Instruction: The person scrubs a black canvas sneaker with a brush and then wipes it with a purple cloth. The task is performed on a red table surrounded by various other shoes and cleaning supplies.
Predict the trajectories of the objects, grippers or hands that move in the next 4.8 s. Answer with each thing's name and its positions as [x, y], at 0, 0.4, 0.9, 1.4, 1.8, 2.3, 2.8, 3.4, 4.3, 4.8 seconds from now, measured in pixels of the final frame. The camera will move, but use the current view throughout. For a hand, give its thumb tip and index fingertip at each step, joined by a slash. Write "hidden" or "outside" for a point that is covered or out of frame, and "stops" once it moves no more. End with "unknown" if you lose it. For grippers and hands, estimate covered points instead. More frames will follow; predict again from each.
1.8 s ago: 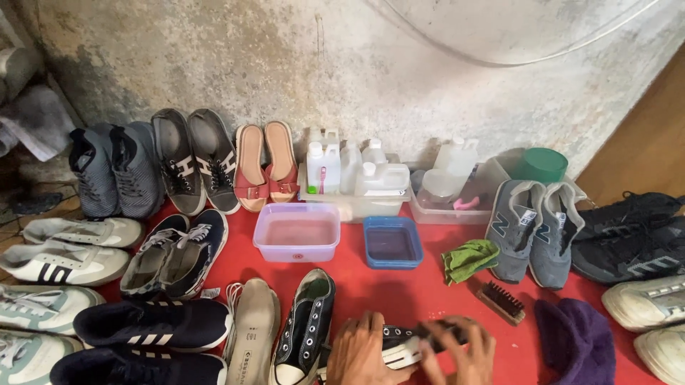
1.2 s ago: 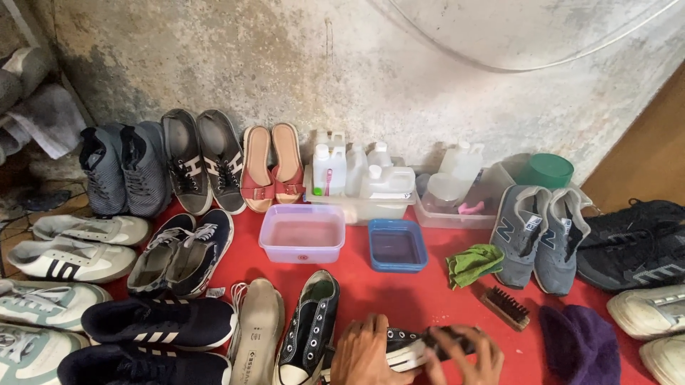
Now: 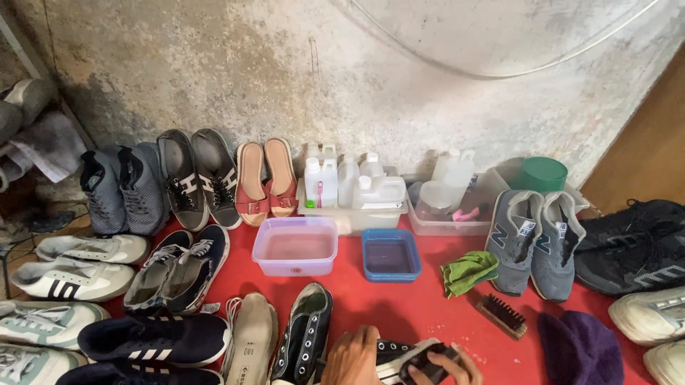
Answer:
black scrubbing brush: [428, 365] [446, 348] [441, 354] [438, 359] [453, 351] [430, 351] [432, 339] [431, 348] [423, 358] [438, 347]
left hand: [376, 370]/[372, 346] [363, 364]/[369, 339] [367, 360]/[369, 344] [368, 354]/[368, 344] [367, 363]/[371, 344] outside/[375, 350] outside/[373, 348] [371, 371]/[372, 348] [375, 362]/[372, 345] [367, 366]/[371, 346]
right hand: [412, 368]/[408, 371] [438, 353]/[438, 340] [437, 369]/[436, 347] [426, 366]/[428, 358] [449, 355]/[449, 340] [417, 369]/[414, 348] [422, 349]/[418, 332] [420, 358]/[416, 340] [395, 362]/[402, 354] [421, 355]/[419, 336]

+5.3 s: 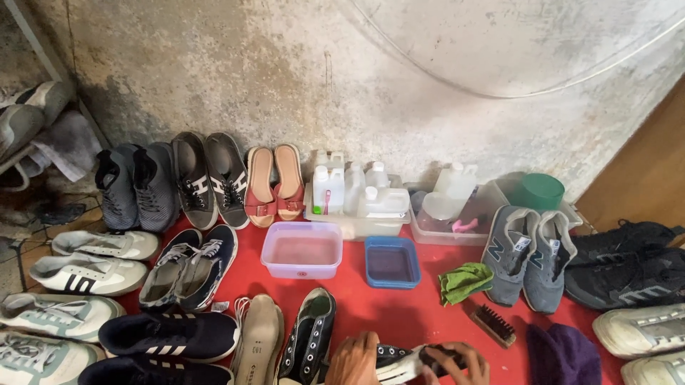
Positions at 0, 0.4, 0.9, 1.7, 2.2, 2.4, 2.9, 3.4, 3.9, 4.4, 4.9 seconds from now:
black scrubbing brush: [442, 359] [428, 368] [444, 360] [445, 348] [434, 354] [437, 350] [432, 336] [422, 347] [424, 342] [424, 348] [431, 354]
left hand: [367, 372]/[372, 348] [364, 363]/[371, 348] [368, 361]/[370, 345] [360, 341]/[366, 346] [359, 340]/[368, 346] [360, 344]/[368, 349] [363, 341]/[368, 343] [366, 339]/[370, 342] [369, 340]/[370, 339] [371, 344]/[369, 342] [369, 347]/[367, 337]
right hand: [425, 363]/[428, 349] [403, 372]/[406, 362] [424, 364]/[431, 349] [439, 346]/[438, 336] [425, 356]/[421, 343] [426, 348]/[425, 337] [423, 341]/[418, 333] [407, 357]/[404, 351] [408, 351]/[407, 344] [411, 358]/[409, 347] [409, 357]/[412, 349]

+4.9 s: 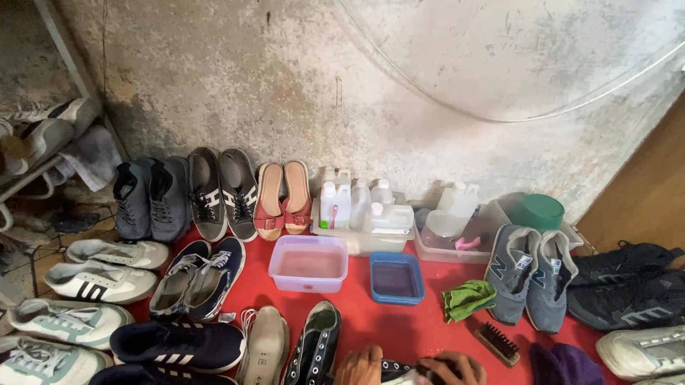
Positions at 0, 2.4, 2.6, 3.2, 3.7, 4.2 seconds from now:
black scrubbing brush: [437, 370] hidden hidden [444, 364] [413, 377] [421, 372]

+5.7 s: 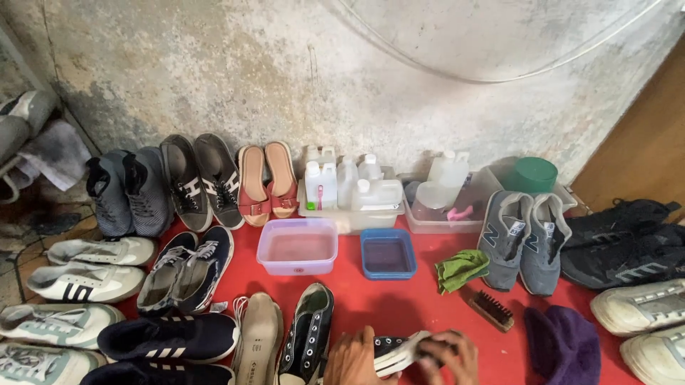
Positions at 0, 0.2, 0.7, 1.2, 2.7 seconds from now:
black scrubbing brush: [437, 352] [441, 348] [446, 336] [428, 336] [419, 341]
left hand: [397, 375]/[368, 339] [399, 373]/[368, 337] [359, 335]/[364, 329] [362, 332]/[368, 330] [366, 342]/[366, 335]
right hand: [425, 352]/[426, 341] [430, 346]/[431, 337] [431, 337]/[429, 329] [413, 338]/[414, 329] [405, 346]/[407, 333]

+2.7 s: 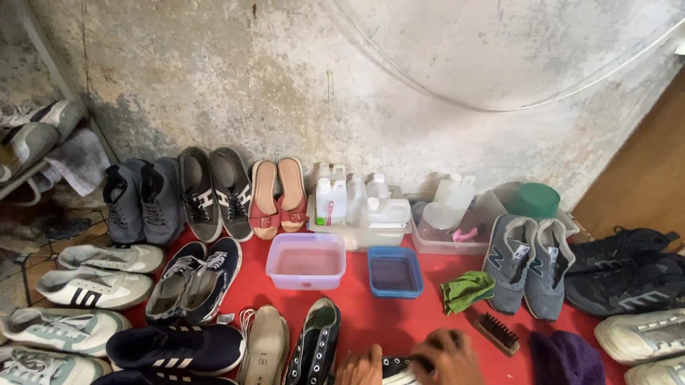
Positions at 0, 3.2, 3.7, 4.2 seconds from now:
black scrubbing brush: [425, 361] [486, 380] stops
purple cloth: [566, 358] [566, 358] [563, 360] [528, 364]
right hand: [412, 365]/[413, 352] [522, 370]/[556, 358] [553, 382]/[571, 364] [510, 367]/[528, 359]

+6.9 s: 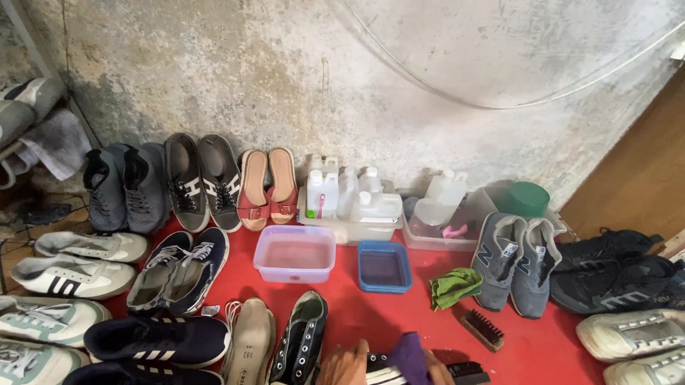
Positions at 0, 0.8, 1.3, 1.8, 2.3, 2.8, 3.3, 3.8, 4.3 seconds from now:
black canvas sneaker: [376, 369] [379, 368] [380, 371] [380, 372] [371, 376] [374, 373] [381, 373] [380, 382] [379, 370]
purple cloth: [410, 359] [413, 360] [419, 358] [416, 367] [408, 373] [412, 376] outside [482, 360] [428, 373]
left hand: [358, 366]/[361, 347] [362, 364]/[366, 347] outside/[368, 347] outside/[368, 351] outside/[365, 335] outside/[369, 356] outside/[368, 357] outside/[371, 362] outside/[365, 348]
right hand: [417, 358]/[417, 345] [409, 365]/[414, 359] [419, 369]/[425, 357] [423, 376]/[421, 350] outside/[383, 367] outside/[406, 370] outside [474, 368]/[477, 358] outside/[398, 360]

